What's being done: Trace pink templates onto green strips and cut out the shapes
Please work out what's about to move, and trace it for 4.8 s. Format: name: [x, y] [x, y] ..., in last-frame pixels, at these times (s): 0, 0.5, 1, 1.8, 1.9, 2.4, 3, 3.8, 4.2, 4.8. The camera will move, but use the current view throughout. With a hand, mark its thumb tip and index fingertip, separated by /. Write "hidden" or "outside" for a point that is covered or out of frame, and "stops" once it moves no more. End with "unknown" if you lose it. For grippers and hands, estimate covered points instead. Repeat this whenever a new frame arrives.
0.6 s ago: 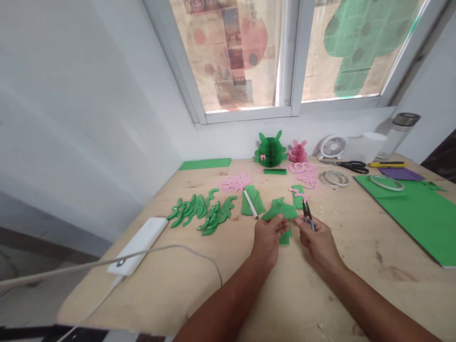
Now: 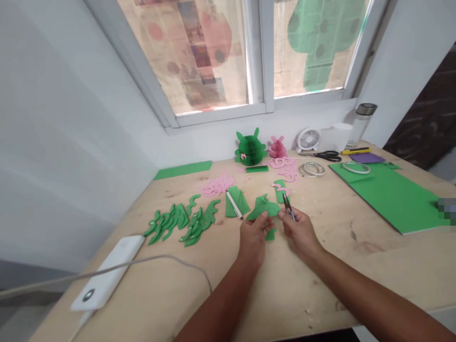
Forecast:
small black thread snips: [289, 207] [283, 217] [278, 220] stops
left hand: [270, 213]/[267, 214] [264, 210]/[260, 210] [264, 201]/[261, 204] [269, 203]/[264, 206] stops
right hand: [278, 211]/[280, 217] [284, 207]/[276, 218] [278, 211]/[272, 225] stops

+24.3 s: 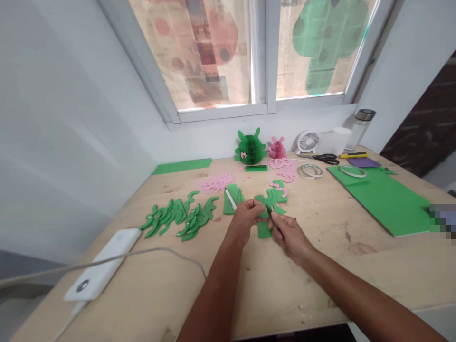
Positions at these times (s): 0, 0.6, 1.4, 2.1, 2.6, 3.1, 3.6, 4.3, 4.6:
small black thread snips: [273, 219] [273, 219] [272, 220] [272, 220] [274, 218] [282, 212] [292, 204] [297, 201] [296, 201]
left hand: [268, 208]/[262, 212] [267, 207]/[262, 211] [267, 208]/[262, 212] [267, 209]/[263, 213] [267, 207]/[261, 210] [269, 209]/[260, 204] [275, 210]/[267, 207] [265, 213]/[265, 208] [268, 209]/[270, 207]
right hand: [271, 213]/[271, 227] [270, 213]/[271, 227] [270, 213]/[270, 228] [270, 213]/[271, 228] [272, 211]/[269, 226] [282, 204]/[276, 216] [279, 206]/[290, 216] [284, 203]/[295, 213] [284, 204]/[295, 213]

